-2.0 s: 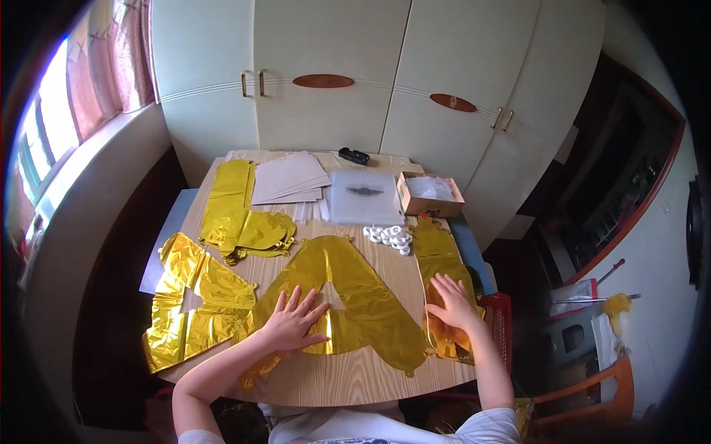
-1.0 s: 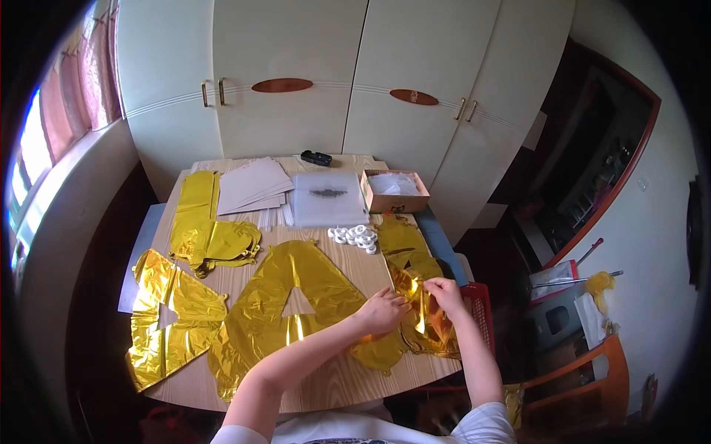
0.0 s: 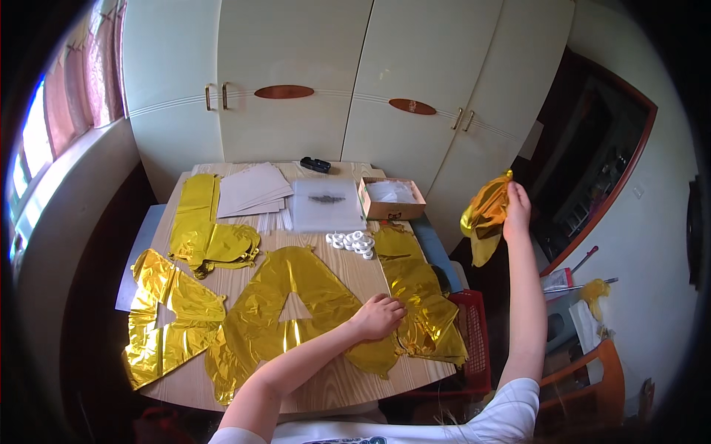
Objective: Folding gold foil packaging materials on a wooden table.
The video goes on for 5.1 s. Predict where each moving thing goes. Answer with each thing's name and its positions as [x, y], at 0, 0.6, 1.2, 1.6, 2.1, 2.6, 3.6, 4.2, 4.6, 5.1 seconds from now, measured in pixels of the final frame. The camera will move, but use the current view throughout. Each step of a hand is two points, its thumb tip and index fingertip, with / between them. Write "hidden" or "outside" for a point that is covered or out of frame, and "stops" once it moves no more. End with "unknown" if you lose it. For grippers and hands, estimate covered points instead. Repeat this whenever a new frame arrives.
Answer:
gold foil letter balloon with red valve dot: [487, 213] [454, 219] [381, 290] [317, 302] [305, 333] [306, 324] stops
left hand: [400, 320]/[403, 311] [425, 334]/[431, 322] [324, 280]/[331, 284] [300, 309]/[299, 296] [274, 282]/[261, 260] [294, 306]/[286, 275] [301, 304]/[290, 273] stops
right hand: [513, 182]/[505, 180] [490, 193]/[481, 192] [365, 277]/[365, 276] [296, 357]/[295, 355] [300, 325]/[296, 312] [314, 275]/[312, 261] [325, 280]/[321, 264] [351, 380]/[343, 353] [353, 409]/[341, 389] [349, 395]/[341, 391]

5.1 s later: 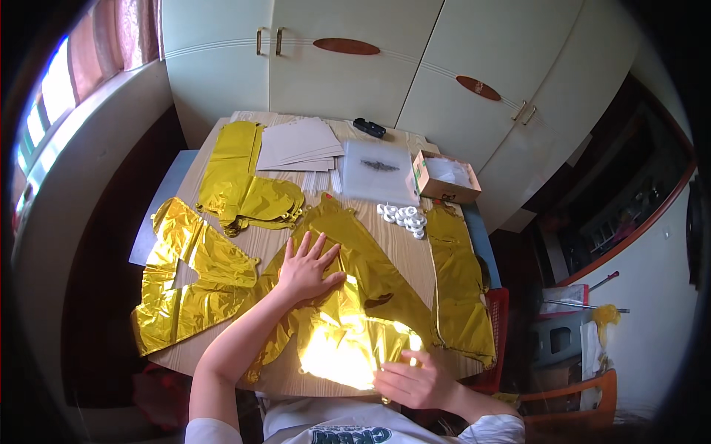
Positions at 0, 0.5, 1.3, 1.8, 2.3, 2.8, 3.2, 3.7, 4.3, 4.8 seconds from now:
right hand: [385, 387]/[377, 382] [392, 372]/[389, 354] [376, 334]/[373, 291] [396, 361]/[395, 314] [377, 335]/[378, 292] [370, 326]/[369, 287] [371, 322]/[370, 283] [302, 231]/[299, 212] [283, 208]/[285, 206] [276, 202]/[275, 192]

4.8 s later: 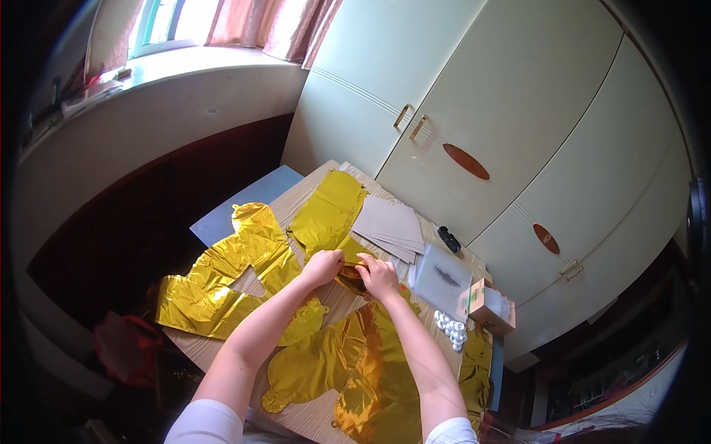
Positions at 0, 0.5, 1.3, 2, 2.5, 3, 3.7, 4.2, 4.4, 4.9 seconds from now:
gold foil L-shaped balloon: [329, 220] [329, 219] [330, 221] [333, 220] [335, 217] [345, 204] [338, 204] [361, 135] [367, 116] [392, 227]
left hand: [342, 264]/[340, 261] [343, 263]/[342, 260] [339, 252]/[333, 252] [338, 251]/[332, 249] [326, 237]/[324, 238] [323, 212]/[322, 210] [314, 204]/[313, 202] [358, 103]/[356, 102] [364, 70]/[361, 67] [370, 221]/[375, 216]
right hand: [356, 267]/[359, 257] [363, 265]/[362, 263] [363, 266]/[369, 248] [355, 260]/[363, 257] [329, 264]/[335, 258] [305, 268]/[315, 247] [303, 269]/[315, 247] unknown

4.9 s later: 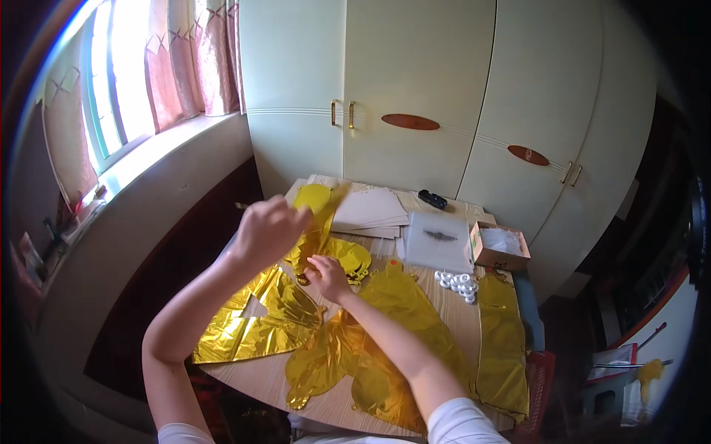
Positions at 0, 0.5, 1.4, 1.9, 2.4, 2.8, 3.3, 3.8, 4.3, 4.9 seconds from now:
gold foil L-shaped balloon: [313, 220] [336, 330] [383, 351] [383, 357] [388, 357] [394, 357] stops
left hand: [294, 224]/[294, 218] [384, 381]/[389, 375] [387, 387]/[382, 369] [370, 355]/[373, 320] [375, 357]/[375, 323] [388, 359]/[390, 326] [393, 358]/[392, 326] [392, 355]/[390, 323] [393, 360]/[393, 323] [395, 363]/[397, 327]
right hand: [304, 274]/[307, 260] [431, 317]/[397, 326] [449, 376]/[447, 355] [451, 387]/[448, 371] [426, 350]/[421, 339] [425, 351]/[422, 338] [426, 353]/[423, 341] [409, 376]/[406, 358] [373, 418]/[362, 397] [366, 414]/[359, 403]

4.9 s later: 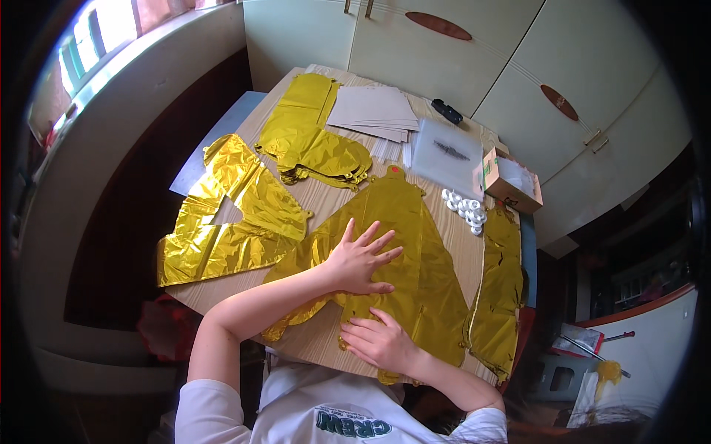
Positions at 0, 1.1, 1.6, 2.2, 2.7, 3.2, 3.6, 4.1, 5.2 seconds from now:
gold foil letter balloon with red valve dot: hidden hidden hidden hidden hidden [430, 262] [433, 261] [412, 264] [408, 259]
left hand: [391, 291]/[400, 247] [390, 294]/[407, 260] unknown
right hand: [352, 348]/[345, 334] [352, 347]/[344, 335] [353, 346]/[346, 334] [425, 265]/[426, 250] [423, 267]/[425, 251] [423, 263]/[439, 243] [430, 281]/[431, 260] [418, 277]/[413, 262] [413, 272]/[421, 242]

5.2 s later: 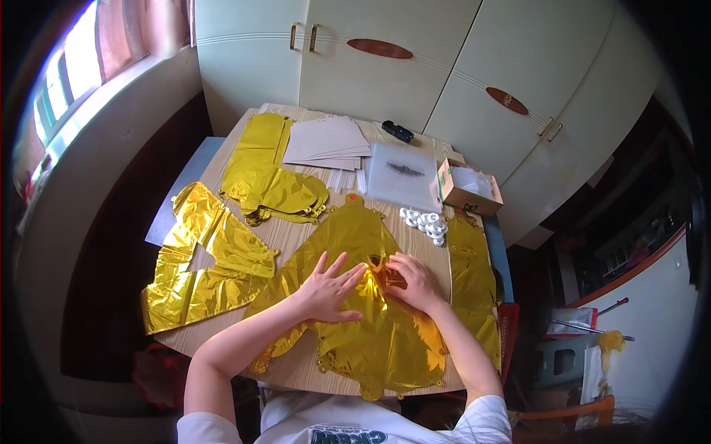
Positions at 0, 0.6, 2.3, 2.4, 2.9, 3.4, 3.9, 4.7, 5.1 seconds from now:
right hand: [382, 292]/[386, 262] [378, 302]/[378, 267] [407, 347]/[426, 324] [416, 361]/[437, 342] [416, 382]/[449, 352] [424, 371]/[441, 352] [417, 384]/[449, 359] [421, 383]/[447, 358] [398, 382]/[414, 373]

